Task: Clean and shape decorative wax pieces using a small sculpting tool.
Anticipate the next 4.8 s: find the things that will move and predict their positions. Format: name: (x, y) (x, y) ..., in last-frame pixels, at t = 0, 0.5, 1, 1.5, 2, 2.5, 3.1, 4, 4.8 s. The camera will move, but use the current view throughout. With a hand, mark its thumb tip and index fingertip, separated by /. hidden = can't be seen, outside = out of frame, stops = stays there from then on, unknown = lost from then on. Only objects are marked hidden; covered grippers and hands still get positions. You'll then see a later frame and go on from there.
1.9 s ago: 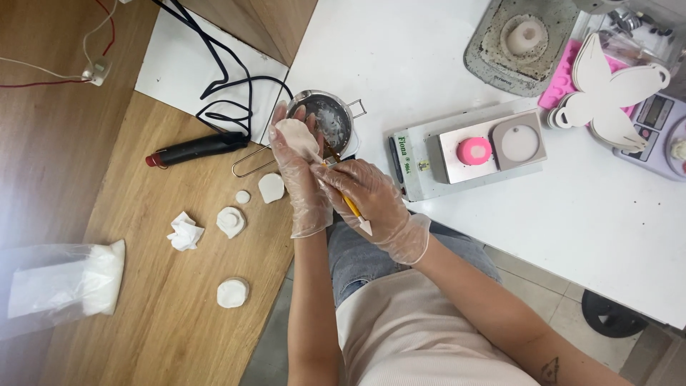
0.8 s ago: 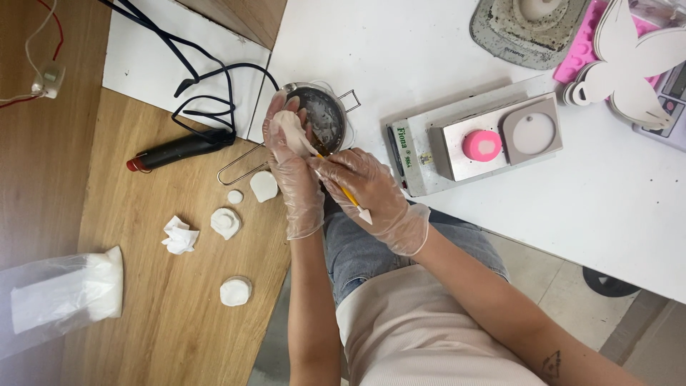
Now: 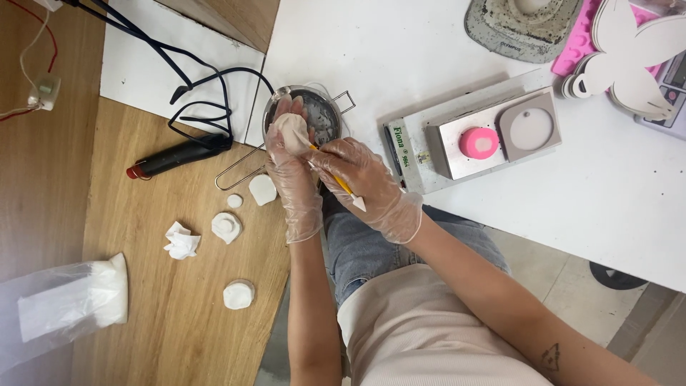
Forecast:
yellow sculpting tool with white tips: (332, 173) (332, 177) (337, 171) (345, 167) (345, 166) (350, 161) (351, 169) (352, 167) (349, 161)
left hand: (267, 128)/(291, 107) (266, 125)/(281, 98) (273, 133)/(293, 110) (262, 128)/(291, 105) (259, 131)/(295, 105) (258, 124)/(288, 98) (260, 127)/(297, 97) (261, 127)/(311, 110) (266, 127)/(306, 116)
right hand: (321, 175)/(311, 152) (320, 182)/(305, 158) (317, 163)/(311, 142) (324, 160)/(332, 152) (325, 163)/(328, 152) (330, 158)/(336, 152) (326, 163)/(329, 155) (327, 162)/(331, 156) (329, 157)/(335, 150)

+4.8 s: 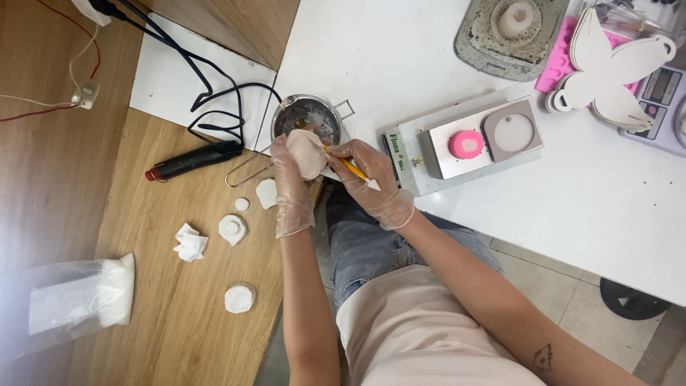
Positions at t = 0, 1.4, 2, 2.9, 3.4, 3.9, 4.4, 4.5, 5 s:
round pale wax piece: (305, 152) (299, 148) (303, 150) (292, 143) (300, 148) (301, 147) (294, 145) (294, 148) (292, 151)
yellow sculpting tool with white tips: (349, 165) (338, 174) (340, 169) (344, 162) (339, 163) (341, 160) (348, 160) (343, 163) (341, 168)
left hand: (277, 137)/(313, 129) (271, 134)/(303, 134) (275, 132)/(305, 137) (264, 126)/(293, 127) (272, 130)/(304, 133) (277, 126)/(316, 130) (265, 127)/(306, 119) (264, 129)/(306, 123) (264, 132)/(301, 130)
right hand: (331, 161)/(337, 155) (330, 174)/(326, 155) (329, 164)/(327, 152) (330, 160)/(334, 150) (328, 160)/(328, 149) (327, 158)/(326, 145) (333, 157)/(335, 149) (333, 163)/(328, 146) (331, 165)/(325, 152)

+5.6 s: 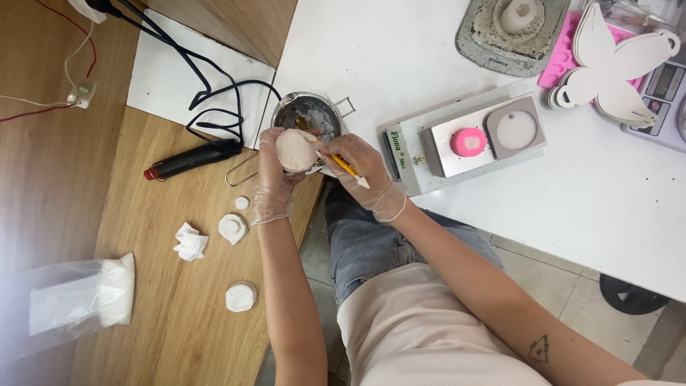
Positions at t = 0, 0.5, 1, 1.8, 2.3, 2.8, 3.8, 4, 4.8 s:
yellow sculpting tool with white tips: (340, 162) (343, 168) (349, 166) (354, 151) (345, 154) (340, 152) (343, 155) (343, 152) (345, 148)
left hand: (270, 128)/(304, 134) (262, 132)/(302, 124) (261, 136)/(303, 131) (263, 129)/(290, 128) (272, 127)/(291, 123) (271, 129)/(292, 120) (272, 128)/(294, 124) stops
right hand: (322, 158)/(328, 151) (329, 166)/(329, 154) (334, 166)/(337, 159) (339, 148)/(340, 142) (324, 146)/(329, 145) (321, 146)/(327, 146) (321, 146)/(329, 148) (323, 143)/(329, 142) (327, 142)/(333, 144)

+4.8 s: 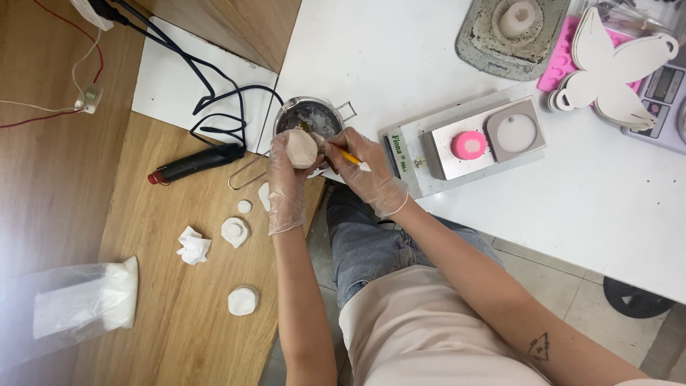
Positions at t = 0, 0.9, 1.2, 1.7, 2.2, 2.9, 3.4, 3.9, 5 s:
yellow sculpting tool with white tips: (344, 153) (355, 145) (349, 139) (349, 136) (345, 148) (346, 145) (344, 151) (338, 162) (339, 160)
left hand: (275, 136)/(299, 132) (284, 136)/(297, 129) (309, 151)/(306, 135) (299, 145)/(297, 121) (278, 140)/(293, 124) (284, 142)/(300, 127) (269, 138)/(294, 127) (264, 142)/(285, 132) (266, 145)/(284, 138)
right hand: (326, 148)/(332, 149) (335, 136)/(342, 140) (331, 131)/(336, 139) (333, 130)/(336, 136) (324, 143)/(328, 144) (322, 141)/(326, 141) (320, 145)/(325, 149) (318, 159)/(323, 154) (316, 157)/(319, 152)

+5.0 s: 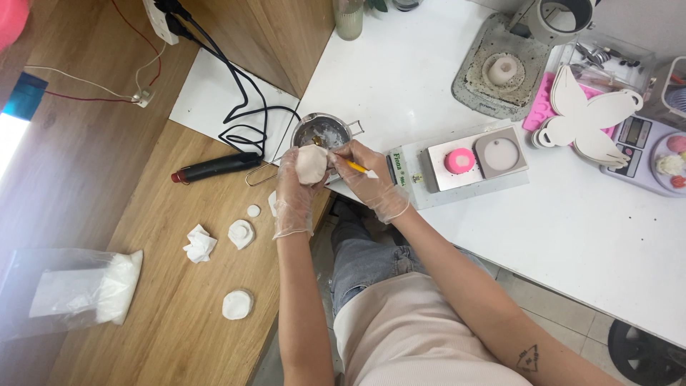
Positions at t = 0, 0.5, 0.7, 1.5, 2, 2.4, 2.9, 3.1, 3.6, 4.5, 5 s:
round pale wax piece: (311, 164) (309, 163) (309, 162) (310, 155) (312, 154) (306, 151) (311, 145) (311, 145) (313, 146) (320, 151) (312, 155)
yellow sculpting tool with white tips: (352, 164) (350, 163) (351, 166) (360, 158) (355, 165) (356, 164) (350, 161) (354, 159) (352, 160) (349, 159) (352, 143)
left hand: (291, 150)/(305, 148) (290, 150)/(308, 142) (288, 150)/(308, 140) (287, 149)/(300, 141) (302, 146)/(306, 143) (304, 144)/(304, 137) (315, 144)/(308, 133) (314, 144)/(307, 132) (315, 144)/(307, 133) (317, 148)/(312, 142) (310, 148)/(306, 139)
right hand: (333, 159)/(336, 156) (335, 157)/(337, 156) (333, 159)/(336, 156) (346, 151)/(349, 147) (341, 163)/(342, 156) (343, 162)/(346, 155) (337, 156)/(340, 149) (341, 151)/(343, 147) (340, 153)/(343, 152) (333, 146)/(340, 147) (335, 144)/(337, 141)

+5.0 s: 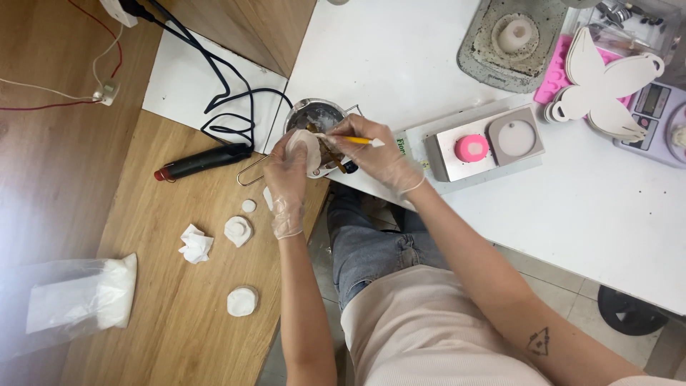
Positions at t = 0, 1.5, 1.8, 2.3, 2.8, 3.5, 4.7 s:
yellow sculpting tool with white tips: (349, 139) (363, 121) (362, 123) (364, 123) (362, 127) (366, 127) (353, 149)
left hand: (302, 145)/(296, 134) (307, 142)/(309, 129) (305, 140)/(308, 128) (299, 135)/(302, 121) (300, 138)/(303, 123) (298, 133)/(296, 123) (311, 138)/(294, 120)
right hand: (331, 142)/(332, 138) (345, 132)/(340, 128) (343, 136)/(339, 130) (346, 132)/(340, 127) (341, 139)/(337, 132) (349, 134)/(344, 132) (332, 148)/(333, 143)

